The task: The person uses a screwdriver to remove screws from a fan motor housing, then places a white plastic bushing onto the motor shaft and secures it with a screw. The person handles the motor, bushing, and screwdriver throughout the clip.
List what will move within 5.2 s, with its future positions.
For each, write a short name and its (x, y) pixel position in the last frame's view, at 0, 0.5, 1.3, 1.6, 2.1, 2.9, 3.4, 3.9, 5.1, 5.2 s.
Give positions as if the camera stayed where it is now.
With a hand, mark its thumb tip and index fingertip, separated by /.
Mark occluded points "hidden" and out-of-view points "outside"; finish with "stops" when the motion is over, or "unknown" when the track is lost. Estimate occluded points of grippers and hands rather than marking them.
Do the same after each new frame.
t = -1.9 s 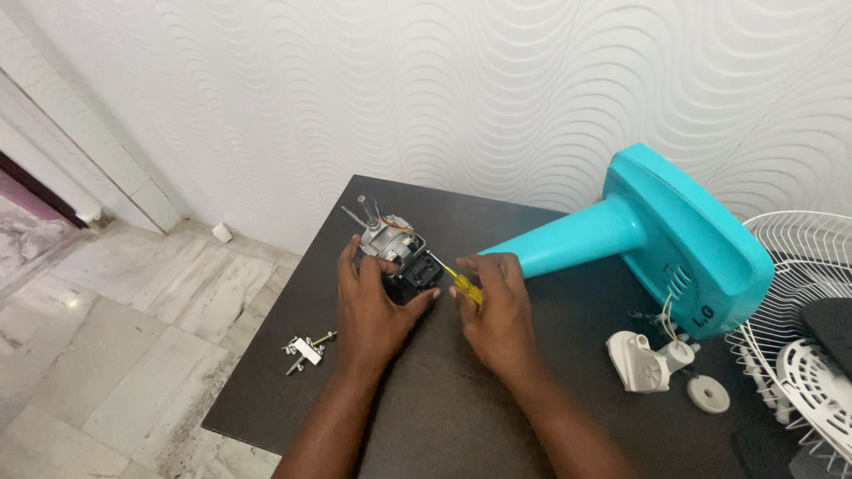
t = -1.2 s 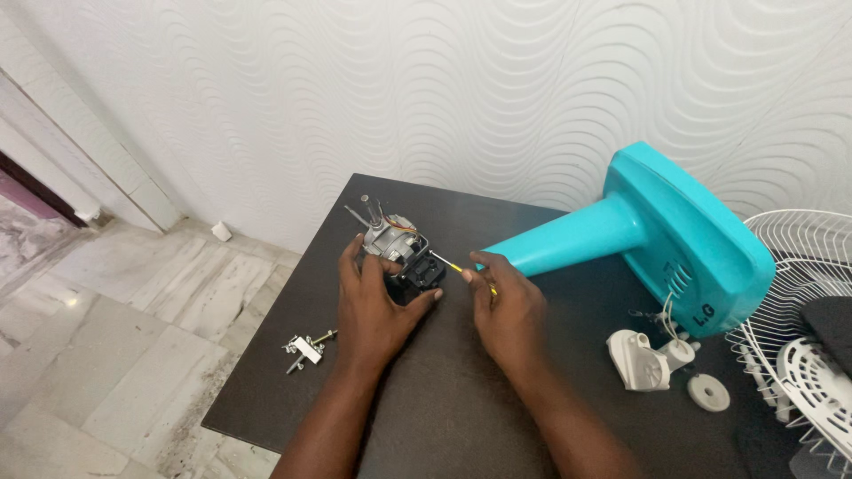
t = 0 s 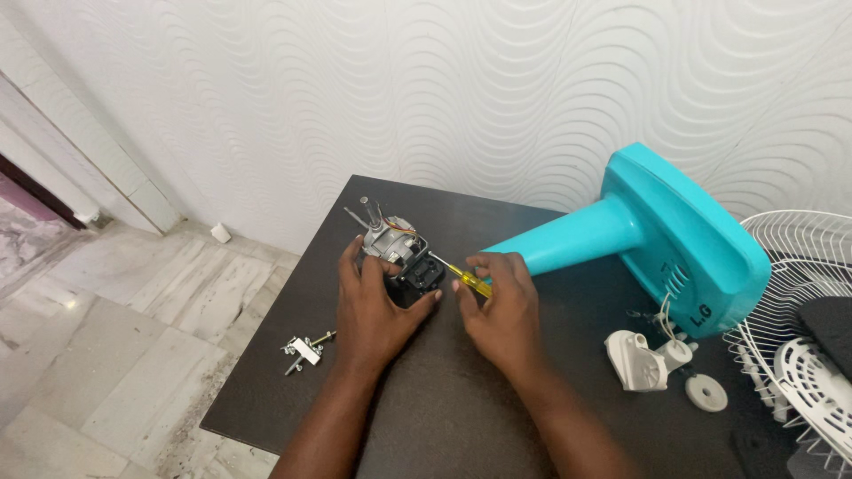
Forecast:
left hand: (436, 296)/(389, 268) (437, 294)/(390, 265) (437, 295)/(388, 265) (437, 294)/(389, 264) (439, 294)/(390, 264) (435, 296)/(394, 266) (398, 268)/(364, 243) (402, 265)/(369, 236) (404, 275)/(370, 232) (403, 277)/(370, 235)
right hand: (460, 281)/(474, 258) (460, 280)/(477, 251) (466, 267)/(475, 259) (461, 272)/(478, 258) (458, 279)/(468, 265) (458, 273)/(463, 267) (455, 275)/(463, 269) (456, 280)/(465, 270) (458, 285)/(464, 274) (459, 287)/(463, 277)

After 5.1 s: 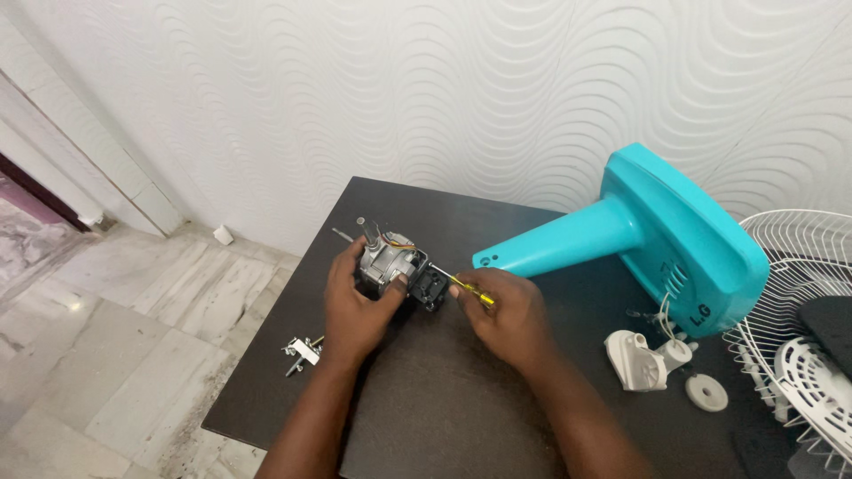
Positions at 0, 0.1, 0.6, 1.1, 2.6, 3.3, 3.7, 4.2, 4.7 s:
metal fan motor with black gearbox: (391, 267) (390, 268) (392, 268) (394, 267) (399, 269) (414, 256) stops
left hand: (400, 279)/(365, 237) (399, 281)/(365, 239) (401, 283)/(367, 242) (400, 280)/(367, 238) (410, 282)/(368, 249) (410, 284)/(344, 232) (342, 258)/(373, 255) (352, 262)/(364, 251) (376, 266)/(376, 259)

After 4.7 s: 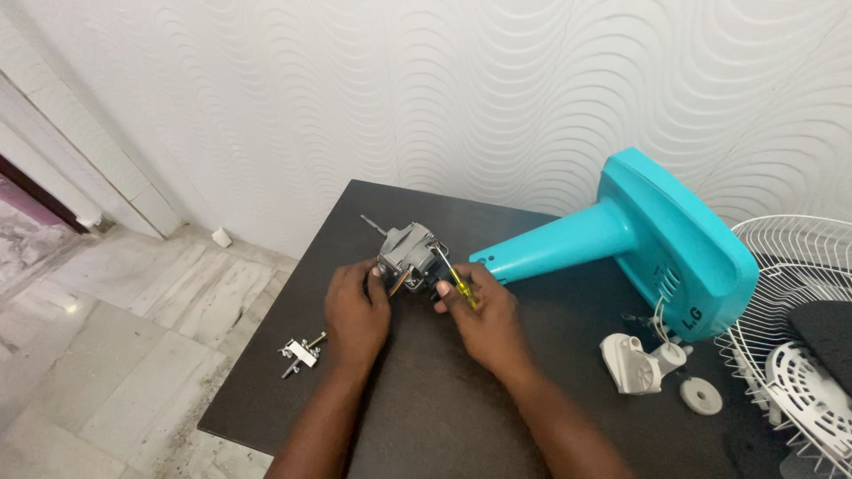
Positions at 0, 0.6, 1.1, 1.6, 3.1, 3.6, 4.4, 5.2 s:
yellow-handled screwdriver: (459, 282) (460, 283) (453, 293) (448, 302) (469, 328) (521, 349) (546, 340) (600, 370)
left hand: (375, 267)/(375, 260) (384, 262)/(372, 239) (389, 271)/(374, 256) (415, 269)/(378, 258) (422, 286)/(389, 254) (417, 297)/(404, 275) (536, 344)/(537, 316) (559, 355)/(561, 330)
right hand: (438, 282)/(443, 273) (444, 288)/(455, 267) (458, 297)/(452, 276) (445, 308)/(441, 290) (459, 337)/(469, 327) (516, 361)/(526, 339) (547, 343)/(548, 329) (604, 357)/(607, 338)

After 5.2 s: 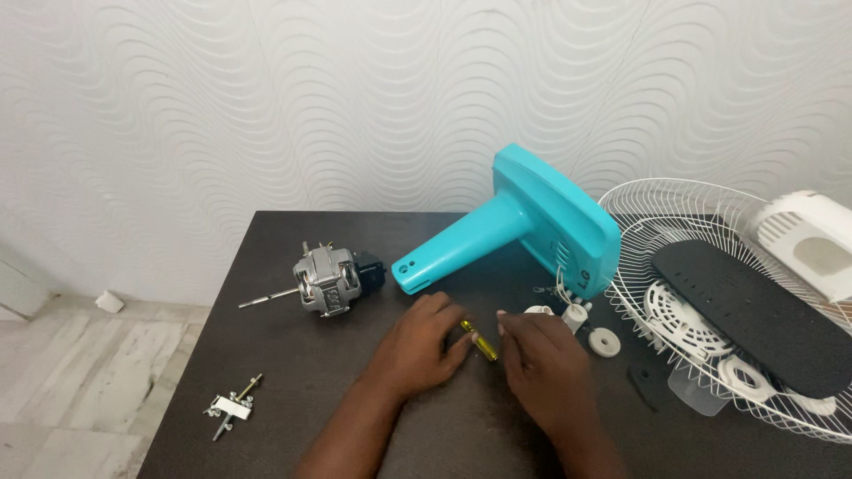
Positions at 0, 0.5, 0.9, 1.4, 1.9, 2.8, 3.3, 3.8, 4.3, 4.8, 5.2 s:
thin white plastic gear shaft: hidden hidden hidden hidden hidden hidden hidden (629, 324) (605, 338) (594, 341) (572, 371)
left hand: (470, 340)/(468, 318) (478, 342)/(474, 324) (533, 359)/(533, 303) (533, 346)/(536, 291) (535, 347)/(536, 291) (541, 349)/(537, 292) (541, 349)/(538, 293) (539, 350)/(535, 293) (539, 331)/(529, 293) (521, 323)/(522, 303) (511, 338)/(507, 331)
right hand: (504, 332)/(503, 316) (568, 344)/(586, 325) (576, 344)/(579, 324) (597, 353)/(612, 334) (583, 344)/(628, 334) (582, 333)/(637, 324) (580, 341)/(628, 330) (583, 347)/(610, 347) (587, 353)/(600, 353) (590, 355)/(598, 346) (569, 365)/(577, 354)

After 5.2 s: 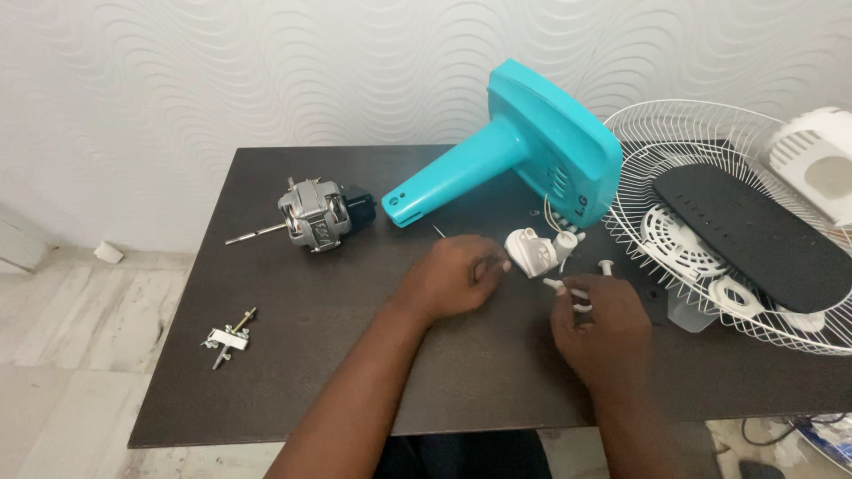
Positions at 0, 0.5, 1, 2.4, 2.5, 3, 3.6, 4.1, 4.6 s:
round white plastic gear: (582, 306) (582, 306) (582, 306) (582, 306) (582, 306) (582, 306) (582, 306) (582, 306) (549, 309)
thin white plastic gear shaft: (564, 287) (515, 306) (422, 242) (370, 246) (369, 251) (417, 275) stops
left hand: (505, 267)/(501, 261) (474, 293)/(472, 276) (402, 248)/(400, 235) (346, 223)/(297, 184) (346, 222)/(300, 183) (348, 225)/(300, 184) (451, 281)/(455, 264) (506, 327)/(507, 316) (490, 315)/(492, 307)
right hand: (563, 292)/(571, 282) (511, 310)/(524, 300) (424, 250)/(430, 237) (377, 256)/(378, 245) (376, 265)/(383, 256) (377, 257)/(383, 249) (467, 289)/(471, 274) (549, 312)/(562, 300) (537, 329)/(549, 322)

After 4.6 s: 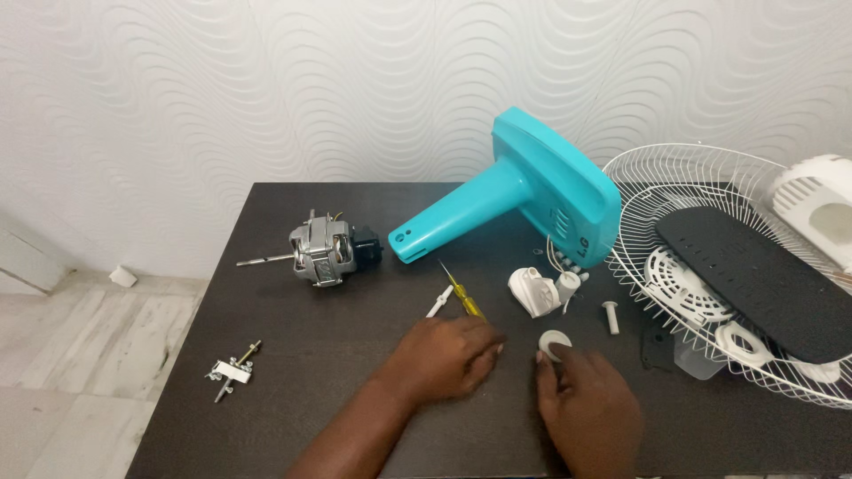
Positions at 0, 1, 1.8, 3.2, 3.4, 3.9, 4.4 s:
round white plastic gear: (555, 345) (445, 331) (392, 257) (385, 252) (385, 252) (377, 252) (374, 259)
left hand: (495, 351)/(497, 342) (420, 313)/(423, 311) (389, 271)/(393, 274) (345, 250)/(309, 228) (346, 240)/(289, 222) (344, 245)/(297, 230) (325, 240)/(293, 239)
right hand: (543, 365)/(556, 358) (439, 351)/(456, 314) (399, 260)/(393, 232) (387, 256)/(391, 238) (388, 257)/(391, 237) (379, 260)/(389, 248) (377, 267)/(387, 259)

